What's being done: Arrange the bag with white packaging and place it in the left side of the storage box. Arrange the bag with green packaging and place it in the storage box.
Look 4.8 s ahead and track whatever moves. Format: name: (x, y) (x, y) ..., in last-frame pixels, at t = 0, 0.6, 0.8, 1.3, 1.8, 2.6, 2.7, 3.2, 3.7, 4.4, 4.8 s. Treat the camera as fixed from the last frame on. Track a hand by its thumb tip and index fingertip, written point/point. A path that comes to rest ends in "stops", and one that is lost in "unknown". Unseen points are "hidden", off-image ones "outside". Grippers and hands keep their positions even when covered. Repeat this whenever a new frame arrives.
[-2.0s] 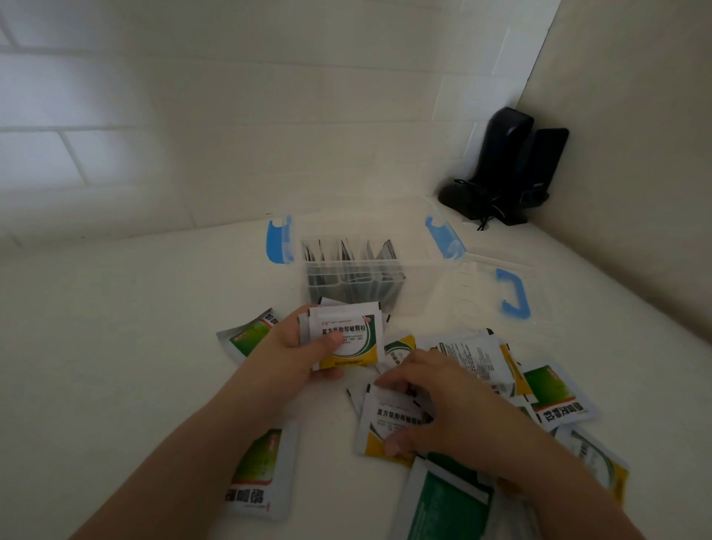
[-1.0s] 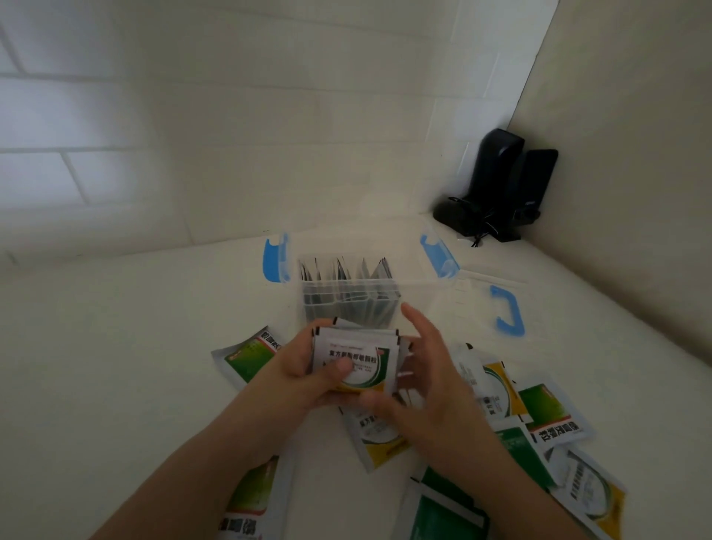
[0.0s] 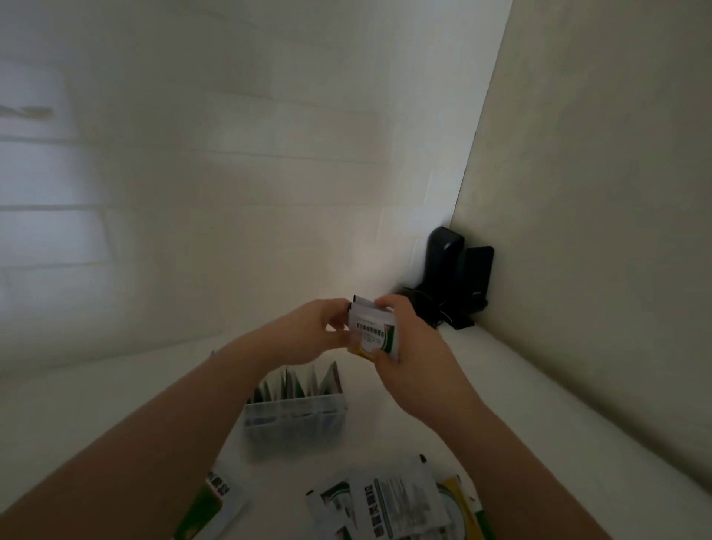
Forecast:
stack of white and yellow sachets: (373, 331) (361, 359) (358, 369) (351, 391) stops
white and yellow sachet: (373, 333) (362, 360) hidden hidden hidden hidden hidden hidden hidden hidden hidden
white sachet with bright green panel: outside outside outside outside outside (226, 529) (227, 526) outside outside (268, 328) (278, 345)
white sachet with bright green panel: (207, 507) (207, 507) (207, 507) (207, 507) (207, 507) (177, 516) (175, 519) outside outside (262, 327) (272, 342)
left hand: (361, 332)/(368, 319) (357, 358)/(359, 349) (355, 365)/(360, 351) (315, 393)/(343, 392) outside (188, 461)/(180, 437) (190, 466)/(190, 459) (197, 466)/(193, 462) (183, 489)/(237, 476) (254, 325)/(258, 308) (258, 325)/(267, 315)
right hand: (371, 338)/(369, 298) (349, 370)/(351, 339) (342, 375)/(348, 339) (370, 386)/(362, 381) outside (257, 521)/(257, 509) (258, 523)/(256, 509) (249, 539)/(257, 488) (265, 526)/(259, 531) (290, 320)/(297, 322) (297, 333)/(305, 339)

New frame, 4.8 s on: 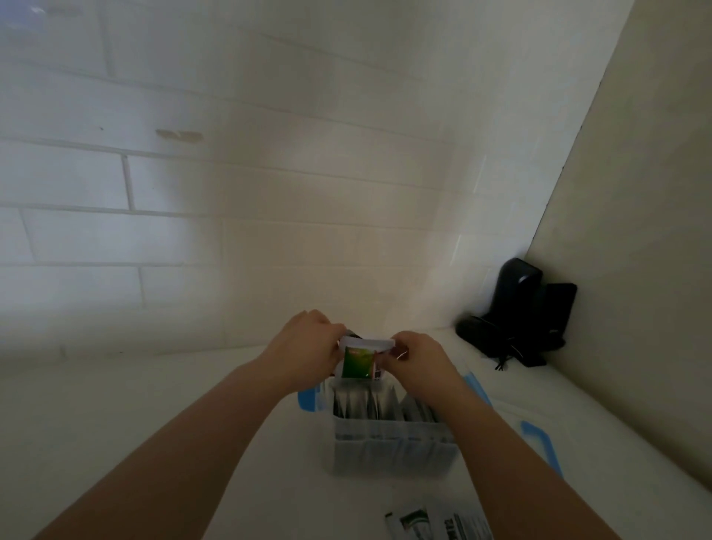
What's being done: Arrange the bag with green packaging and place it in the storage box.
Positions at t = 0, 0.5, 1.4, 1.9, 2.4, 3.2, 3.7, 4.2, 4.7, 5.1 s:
white sachet with bright green panel: (363, 361) (363, 381) stops
white and yellow sachet: outside outside outside outside outside (374, 519) (368, 506) (366, 503) (382, 522) outside
white and yellow sachet: (412, 524) (412, 524) (412, 524) (412, 524) (412, 524) (412, 524) (412, 524) outside outside outside
white sachet with printed back and green front: (462, 527) (462, 527) (462, 527) outside outside outside (459, 523) (425, 531) stops
left hand: (343, 339)/(349, 330) (357, 398)/(368, 401) outside (376, 525)/outside (388, 518)/(404, 498) (369, 509)/(392, 503) (362, 498)/(383, 485) (359, 495)/(380, 487) (374, 509)/(399, 510) outside
right hand: (378, 351)/(384, 358) (412, 373)/(402, 368) outside outside/(417, 537) outside/(479, 500) outside outside outside outside outside

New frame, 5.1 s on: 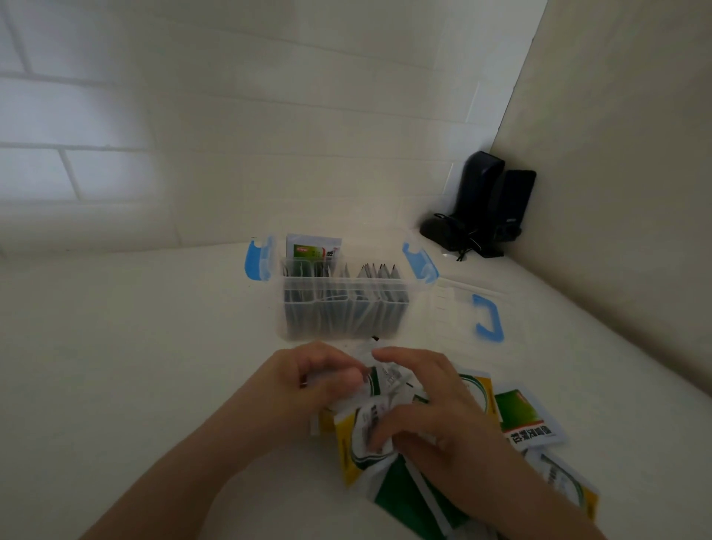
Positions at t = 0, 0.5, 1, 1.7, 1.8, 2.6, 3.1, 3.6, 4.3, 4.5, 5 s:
white and yellow sachet: (332, 399) (349, 407) (361, 405) (353, 398) (350, 374) (335, 229) (311, 255) (312, 270) hidden hidden hidden
white and yellow sachet: (365, 440) (374, 373) (364, 400) (350, 400) (346, 374) (329, 224) (302, 247) hidden hidden hidden hidden
yellow sachet with dark green back: (439, 495) (439, 495) (439, 495) (439, 495) (439, 495) (439, 495) (439, 495) (439, 495) (439, 495) (471, 502) (401, 446)
left hand: (366, 371)/(369, 373) (356, 362)/(374, 377) (353, 395)/(376, 368) (363, 385)/(345, 384) (361, 363)/(341, 369) (297, 244)/(311, 254) (283, 255)/(281, 286) (283, 253)/(277, 282) (447, 468)/(446, 420) outside/(503, 477) (370, 430)/(412, 429)
right hand: (378, 434)/(364, 437) (361, 410)/(364, 408) (364, 406)/(374, 362) (344, 422)/(361, 377) (346, 411)/(382, 341) (323, 211)/(324, 217) (300, 267)/(307, 276) (293, 273)/(300, 276) (422, 379)/(412, 366) (447, 367)/(438, 365) (423, 473)/(423, 436)

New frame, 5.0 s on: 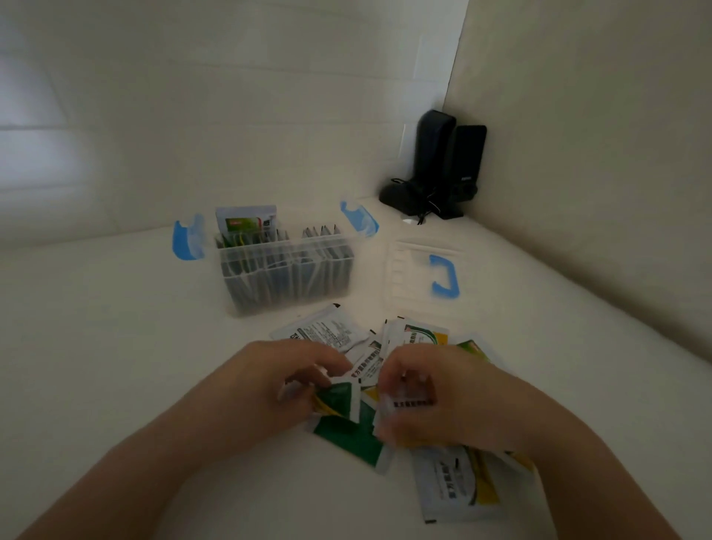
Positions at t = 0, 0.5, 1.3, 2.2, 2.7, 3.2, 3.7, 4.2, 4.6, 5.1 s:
yellow sachet with dark green back: (334, 400) (312, 351) (298, 332) (341, 339) (313, 331) (309, 328) (320, 321) (331, 314) (318, 322) (323, 363)
yellow sachet with dark green back: (353, 434) (346, 384) (358, 333) (353, 336) (318, 329) (314, 326) (324, 321) (334, 316) (322, 324) (328, 364)
white and yellow sachet: hidden hidden (402, 412) (402, 412) (399, 394) (369, 373) (357, 384) (343, 357) (324, 364) (316, 368)
left hand: (319, 392)/(357, 385) (309, 336)/(309, 346) (297, 334)/(293, 266) (359, 351)/(363, 317) (311, 326)/(298, 262) (305, 327)/(331, 307) (348, 343)/(361, 362) (330, 340)/(354, 323) (314, 343)/(307, 275) (326, 341)/(324, 341)
right hand: (366, 425)/(369, 391) (357, 387)/(319, 330) (362, 373)/(366, 277) (350, 345)/(356, 334) (370, 437)/(365, 376) (350, 390)/(360, 395) (316, 405)/(317, 388) (342, 372)/(349, 306) (330, 364)/(335, 342) (315, 372)/(325, 349)

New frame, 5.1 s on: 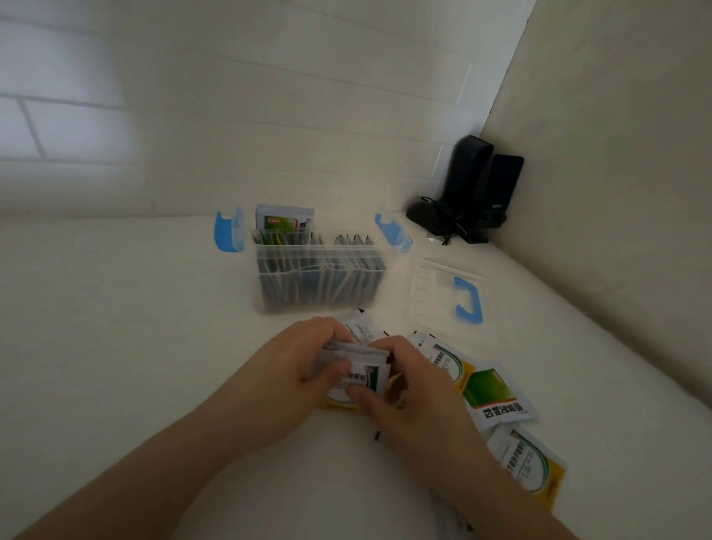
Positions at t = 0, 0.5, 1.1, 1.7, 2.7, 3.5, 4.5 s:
white sachet with printed back and green front: (358, 328) (358, 328) (358, 328) (358, 328) (358, 328) (344, 393) (360, 385)
white sachet with bright green panel: (493, 395) (493, 395) (493, 395) (493, 395) (493, 395) (493, 395) (469, 398)
yellow sachet with dark green back: (354, 373) (371, 239) (335, 218) (315, 223) hidden hidden hidden
yellow sachet with dark green back: (356, 374) (373, 240) (337, 217) (316, 222) hidden hidden hidden
white and yellow sachet: (355, 377) (361, 233) (329, 213) (307, 217) hidden hidden hidden
left hand: (357, 351)/(356, 350) (351, 223)/(358, 226) (300, 232)/(331, 244) (298, 228)/(275, 249) (355, 347)/(363, 316) (355, 336)/(363, 346) (355, 348)/(370, 327)
right hand: (343, 380)/(358, 359) (367, 221)/(350, 219) (332, 202)/(339, 214) (315, 229)/(325, 234) (385, 306)/(379, 301) (379, 380)/(387, 314) (432, 419)/(437, 337)

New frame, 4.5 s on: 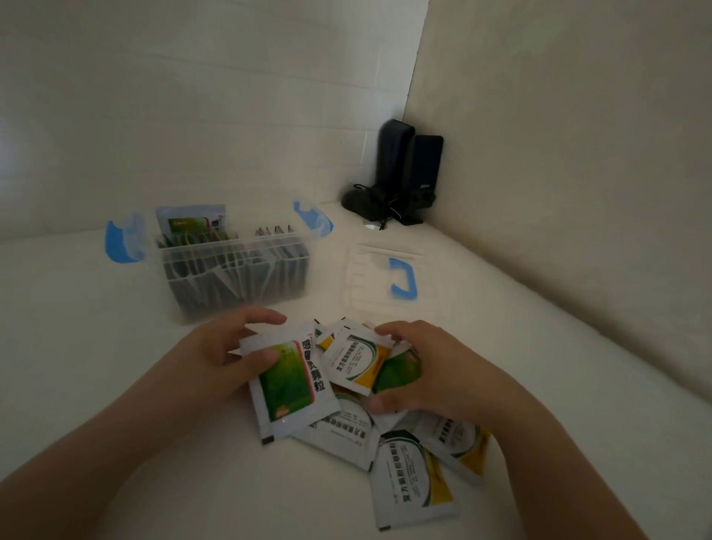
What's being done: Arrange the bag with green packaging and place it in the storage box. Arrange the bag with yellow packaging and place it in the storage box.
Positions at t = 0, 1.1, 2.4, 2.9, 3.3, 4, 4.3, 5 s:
white sachet with printed back and green front: (289, 380) (282, 340) (261, 218) stops
white sachet with bright green panel: (398, 373) (284, 316) (256, 208) stops
white and yellow sachet: (355, 357) hidden hidden (330, 346) (332, 347) (280, 325) (287, 328) (262, 312)
white and yellow sachet: hidden hidden hidden hidden hidden (346, 338) (315, 305) (262, 308)
left hand: (281, 343)/(292, 319) (283, 352)/(280, 277) (236, 176)/(250, 156) (301, 323)/(313, 301) (337, 373)/(327, 303) (262, 320)/(281, 318) (278, 306)/(298, 313) (255, 303)/(269, 300)
right hand: (367, 401)/(368, 319) (275, 378)/(289, 312) (270, 191)/(267, 178) (321, 336)/(318, 303) (334, 332)/(330, 302) (338, 334)/(335, 331) (329, 320)/(320, 307) (305, 362)/(297, 335)

